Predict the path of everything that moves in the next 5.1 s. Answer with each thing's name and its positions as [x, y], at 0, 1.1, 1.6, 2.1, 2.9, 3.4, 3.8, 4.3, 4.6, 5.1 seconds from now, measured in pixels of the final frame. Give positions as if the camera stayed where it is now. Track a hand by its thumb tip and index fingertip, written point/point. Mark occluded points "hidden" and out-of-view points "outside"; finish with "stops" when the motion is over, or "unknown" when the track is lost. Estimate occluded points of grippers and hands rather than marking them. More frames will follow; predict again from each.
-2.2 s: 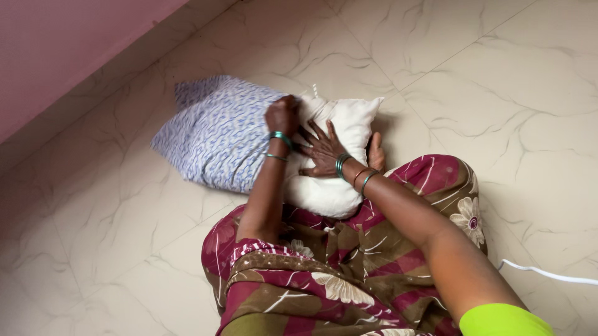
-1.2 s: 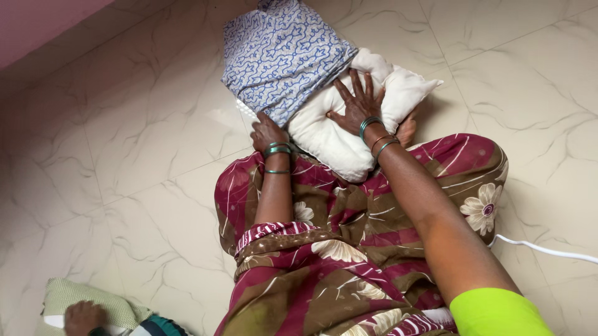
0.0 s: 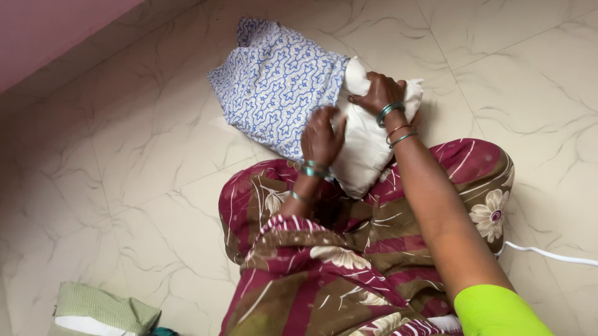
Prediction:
blue patterned pillowcase: [278, 87] [275, 92] [308, 84] [316, 78] [292, 62] [323, 55] [336, 44] [332, 41] [320, 59] [305, 104]
off-white pillow: [364, 121] [362, 138] [376, 145] [374, 142] [360, 109] [376, 115] [371, 112] [364, 109] [391, 103] [408, 81]
left hand: [347, 119]/[339, 113] [367, 96]/[367, 95] [376, 129]/[375, 118] [331, 142]/[328, 144] [306, 94]/[311, 102] [324, 100]/[312, 96] [328, 94]/[312, 78] [309, 102]/[308, 85] [349, 128]/[348, 123] [396, 147]/[380, 150]
right hand: [348, 101]/[365, 81] [341, 117]/[342, 106] [375, 97]/[381, 90] [367, 97]/[383, 75] [371, 147]/[358, 110] [414, 67]/[414, 64] [414, 82]/[422, 81] [383, 101]/[402, 94] [365, 114]/[369, 105] [371, 112]/[376, 102]

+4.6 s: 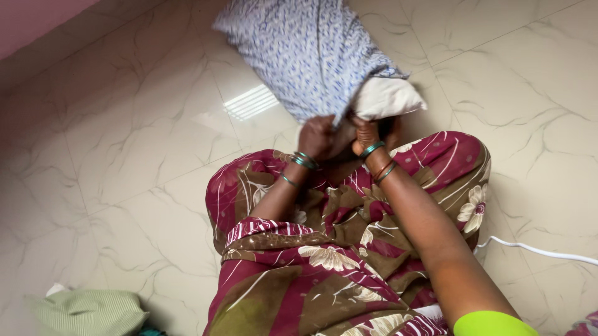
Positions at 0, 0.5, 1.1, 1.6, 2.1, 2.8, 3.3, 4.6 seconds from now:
blue patterned pillowcase: [304, 54] [289, 101] [271, 102] [302, 96] [312, 80] [307, 78] [306, 82] [317, 79]
off-white pillow: [374, 101] [390, 79] [368, 75] [314, 167] [331, 157] [328, 153] [340, 159] [429, 13]
left hand: [333, 125]/[331, 120] [379, 145]/[363, 148] [346, 50]/[343, 50] [422, 116]/[425, 115] [331, 141]/[308, 112] [307, 129]/[308, 117] [297, 110]/[298, 104] [299, 82]/[285, 66]
right hand: [348, 111]/[353, 102] [354, 110]/[359, 99] [347, 107]/[350, 96] [350, 106]/[353, 95] [355, 98]/[359, 87] [357, 95]/[361, 85] [362, 93]/[367, 82] [408, 27]/[415, 19]

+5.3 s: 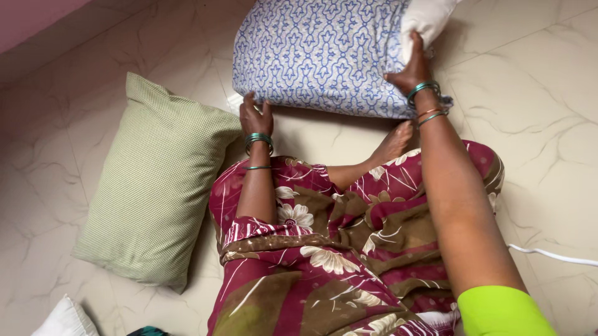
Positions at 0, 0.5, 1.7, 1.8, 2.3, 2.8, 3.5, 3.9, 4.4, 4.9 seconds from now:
blue patterned pillowcase: [322, 54] [302, 87] [312, 73] [321, 64] [312, 77] [427, 40] [565, 203] [565, 203] [565, 203] hidden
off-white pillow: [422, 21] [392, 63] [380, 135] [383, 129] [403, 93] hidden hidden hidden hidden hidden
green checked pillowcase: [154, 182] [154, 182] [154, 182] [154, 182] [154, 182] [147, 192] [179, 83] [316, 76] [304, 78] [298, 78]
left hand: [267, 101]/[251, 91] [362, 78]/[345, 55] [414, 48]/[418, 43] [436, 71]/[435, 60] [239, 112]/[227, 104] [138, 256]/[131, 289] [163, 103]/[149, 103] [245, 113]/[226, 110] [261, 111]/[233, 102] [232, 91]/[222, 91]
right hand: [381, 77]/[414, 28] [380, 97]/[391, 78] [366, 84]/[373, 58] [383, 71]/[398, 49] [305, 137]/[288, 93] [439, 74]/[443, 31] [465, 94]/[474, 80] [391, 82]/[414, 60] [363, 95]/[392, 70] [367, 115]/[391, 72]

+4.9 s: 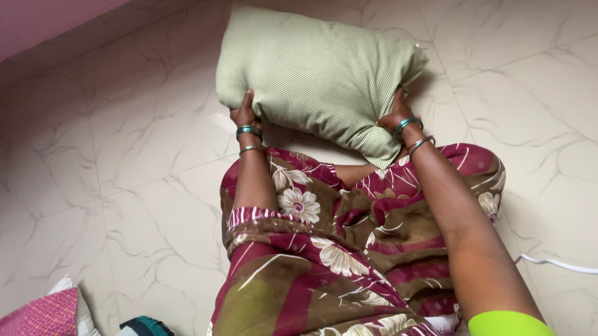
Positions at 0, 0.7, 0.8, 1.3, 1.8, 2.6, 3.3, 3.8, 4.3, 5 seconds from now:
green checked pillowcase: [316, 79] [318, 65] [316, 81] [310, 57] [300, 96] [312, 97] [310, 93] [312, 96] [302, 95] [282, 102]
bright white pillow: hidden hidden hidden hidden [390, 107] [390, 118] [390, 113] [396, 121] [399, 108] [403, 83]
left hand: [250, 87]/[239, 87] [273, 106]/[255, 102] [251, 108]/[243, 112] [237, 115]/[224, 107] [228, 131]/[224, 128] [299, 110]/[274, 91] [292, 122]/[268, 93] [303, 137]/[291, 96] [247, 100]/[231, 90] [126, 93]/[143, 100]
right hand: [377, 123]/[403, 83] [391, 107]/[421, 80] [396, 105]/[416, 85] [426, 108]/[426, 97] [412, 113]/[405, 106] [400, 88]/[422, 76] [389, 90]/[395, 68] [395, 84]/[398, 86] [389, 94]/[392, 74] [417, 64]/[420, 57]

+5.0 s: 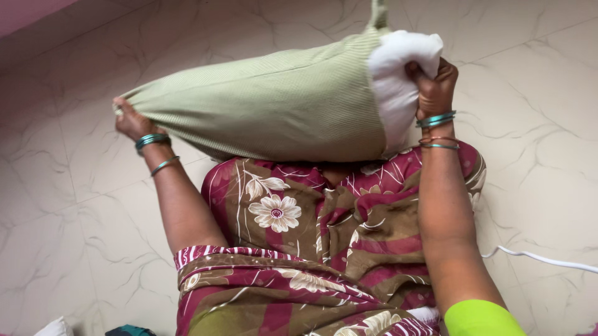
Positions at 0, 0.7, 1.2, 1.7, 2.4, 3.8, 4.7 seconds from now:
green checked pillowcase: [276, 105] [294, 86] [299, 80] [298, 103] [311, 95] [277, 102] [280, 86]
bright white pillow: [397, 84] [383, 51] [397, 53] [415, 80] [405, 80] [405, 83] [385, 68]
left hand: [115, 98]/[133, 105] [224, 105]/[224, 118] [196, 106]/[201, 115] [187, 143]/[180, 150] [267, 101]/[251, 96] [175, 122]/[187, 129] [252, 127]/[240, 94]
right hand: [410, 65]/[414, 57] [386, 81]/[398, 84] [406, 68]/[404, 78] [485, 60]/[490, 66] [421, 65]/[430, 68] [465, 53]/[460, 59] [422, 61]/[428, 62]

